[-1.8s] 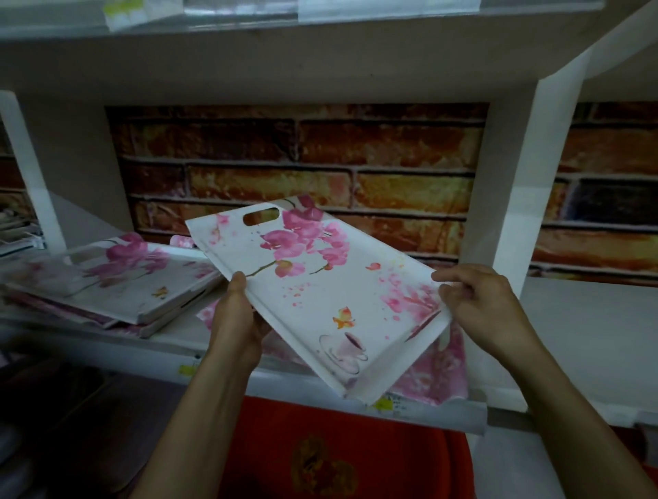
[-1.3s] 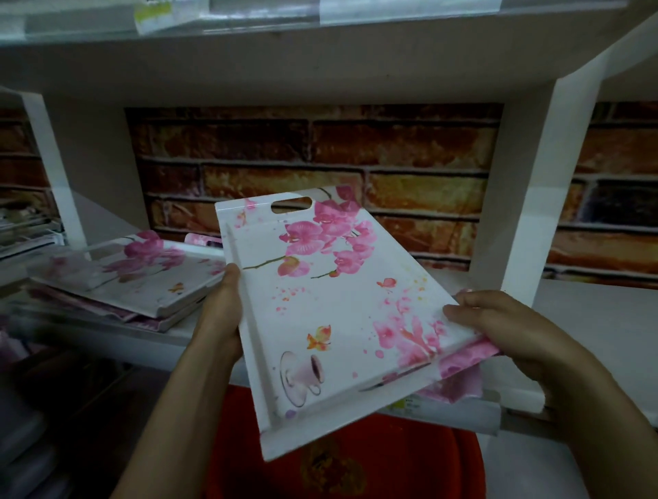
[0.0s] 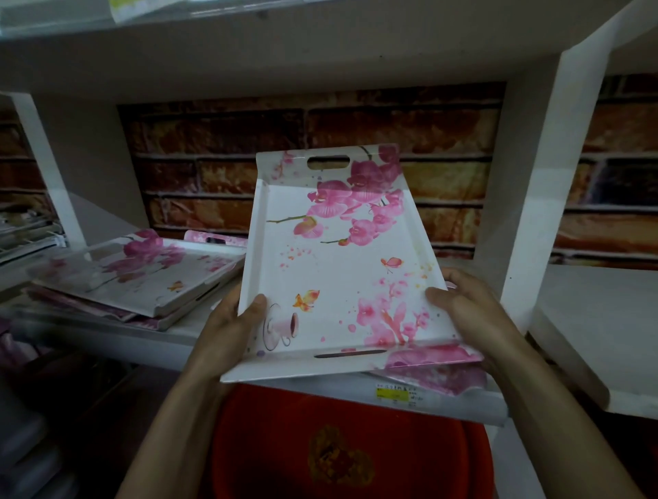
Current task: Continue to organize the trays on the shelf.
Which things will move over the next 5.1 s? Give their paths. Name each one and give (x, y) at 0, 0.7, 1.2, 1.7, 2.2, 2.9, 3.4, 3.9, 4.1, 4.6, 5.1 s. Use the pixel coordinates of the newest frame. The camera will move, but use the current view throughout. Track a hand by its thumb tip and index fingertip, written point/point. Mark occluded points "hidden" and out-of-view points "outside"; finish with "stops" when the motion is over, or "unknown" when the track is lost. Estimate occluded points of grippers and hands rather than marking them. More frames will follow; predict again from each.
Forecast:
white tray with pink orchids: (341, 262) (341, 242) (329, 218) (293, 193) (253, 206) outside hidden hidden hidden hidden outside
left hand: (260, 292)/(267, 279) (264, 266)/(274, 272) (234, 235)/(249, 249) (141, 196)/(172, 222) outside/(32, 327) unknown
right hand: (431, 288)/(424, 275) (432, 265)/(424, 259) (447, 245)/(439, 245) (456, 210)/(444, 222) (438, 207)/(432, 227) (360, 135)/(351, 110) (284, 9)/(274, 19) outside outside outside outside

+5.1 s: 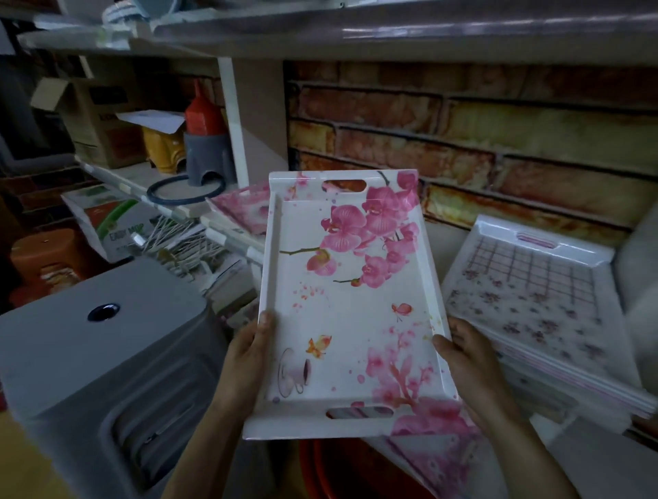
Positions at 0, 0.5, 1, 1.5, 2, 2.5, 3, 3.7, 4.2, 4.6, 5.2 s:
white tray with pink orchids: (352, 298) (399, 275) (463, 274) (516, 271) (527, 280) (528, 281) (528, 286) (528, 290) stops
left hand: (268, 312)/(291, 327) (320, 266)/(327, 277) (382, 256)/(388, 258) (437, 260)/(450, 253) (453, 268)/(467, 261) (458, 268)/(467, 261) (457, 271)/(468, 257) (459, 274)/(468, 256) (455, 279)/(466, 265) (455, 277)/(461, 265) (443, 282)/(448, 274)
right hand: (435, 336)/(429, 321) (476, 322)/(469, 308) (551, 324)/(539, 315) (615, 318)/(600, 313) (623, 323)/(611, 316) (621, 326)/(609, 315) (618, 327)/(609, 315) (618, 333)/(609, 317) (612, 335)/(613, 326) stops

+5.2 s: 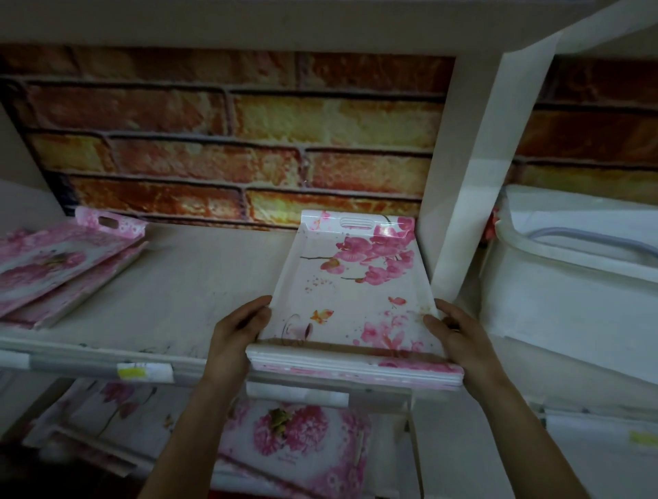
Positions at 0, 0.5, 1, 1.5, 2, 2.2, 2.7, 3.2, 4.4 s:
left hand: (266, 313)/(271, 301) (250, 311)/(262, 301) (193, 346)/(212, 329) (83, 415)/(108, 400) (92, 452)/(116, 442) (134, 463)/(155, 454) outside/(226, 494) (244, 498)/(240, 491) (282, 475)/(275, 471)
right hand: (423, 315)/(422, 303) (426, 308)/(418, 298) (361, 326)/(350, 316) (238, 384)/(226, 371) (233, 434)/(226, 424) (255, 447)/(245, 437) (303, 473)/(293, 463) (307, 480)/(299, 471) (336, 458)/(332, 448)

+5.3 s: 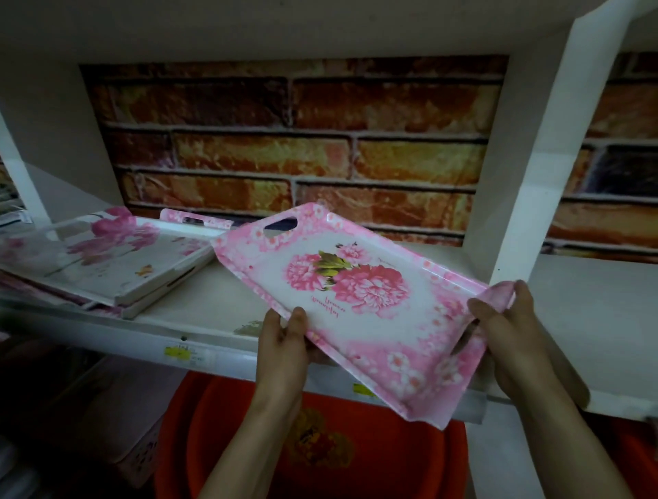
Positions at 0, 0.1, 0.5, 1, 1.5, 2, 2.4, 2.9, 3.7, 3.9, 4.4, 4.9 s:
pink-bordered tray with peonies: (350, 288) (348, 288) (326, 294) (340, 304) (353, 284) (351, 289) (353, 287) (347, 279) (317, 331) (270, 360) (127, 306) hidden
left hand: (298, 309)/(300, 295) (290, 303)/(295, 292) (236, 291)/(256, 298) (241, 295)/(265, 301) (270, 313)/(279, 306) (271, 311)/(280, 304) (276, 300)/(285, 312) (271, 316)/(272, 319) outside/(103, 468) outside unknown
right hand: (470, 297)/(489, 280) (477, 293)/(496, 278) (464, 317)/(450, 309) (435, 313)/(419, 318) (440, 303)/(427, 299) (430, 306)/(425, 309) (427, 302)/(424, 313) (429, 313)/(425, 321) (568, 452)/(534, 438) (611, 492)/(571, 476) (522, 421)/(493, 429) (460, 279)/(483, 290)

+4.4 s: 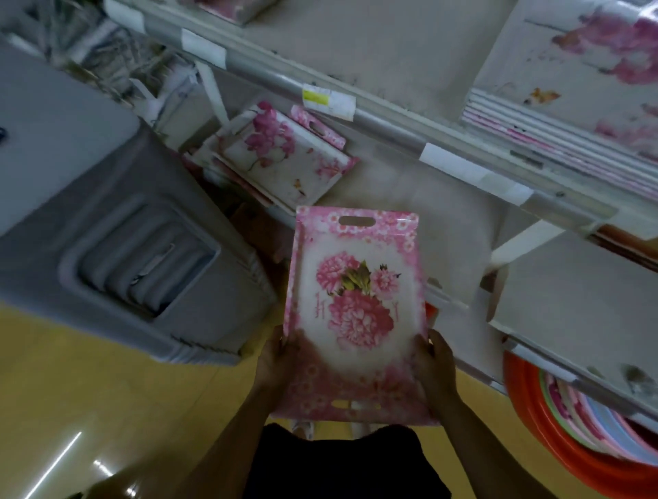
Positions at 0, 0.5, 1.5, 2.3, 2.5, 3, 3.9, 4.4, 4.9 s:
pink-bordered tray with peonies: (357, 309) (351, 308) (305, 277) (281, 166) (280, 131) (296, 77) outside outside (650, 15)
left hand: (296, 335)/(299, 329) (302, 361)/(298, 360) (246, 358)/(253, 366) (199, 246)/(213, 246) (191, 208)/(207, 207) (189, 133)/(202, 131) (299, 39)/(311, 46) (435, 32)/(447, 31) (503, 26)/(514, 30)
right hand: (417, 336)/(414, 333) (419, 313)/(422, 317) (395, 267)/(384, 265) (390, 169)/(373, 164) (391, 147)/(379, 141) (412, 106)/(407, 96) (574, 29)/outside outside outside

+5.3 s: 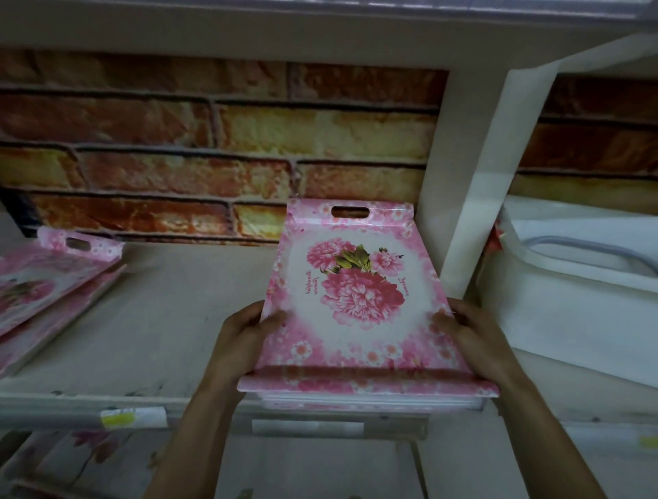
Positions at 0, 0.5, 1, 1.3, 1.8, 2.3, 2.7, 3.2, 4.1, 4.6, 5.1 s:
left hand: (284, 317)/(291, 310) (289, 313)/(298, 307) (291, 314)/(299, 311) (293, 313)/(295, 301) (289, 318)/(289, 293) (289, 319)/(277, 292) (286, 325)/(280, 301) (290, 323)/(289, 299) (272, 341)/(277, 322) (269, 349)/(276, 327) (175, 395)/(190, 369)
right hand: (438, 317)/(427, 306) (435, 321)/(427, 305) (433, 321)/(426, 305) (432, 321)/(427, 304) (430, 319)/(429, 295) (430, 322)/(428, 297) (429, 323)/(426, 299) (429, 328)/(428, 303) (438, 321)/(435, 308) (434, 316)/(420, 304) (345, 340)/(333, 326)

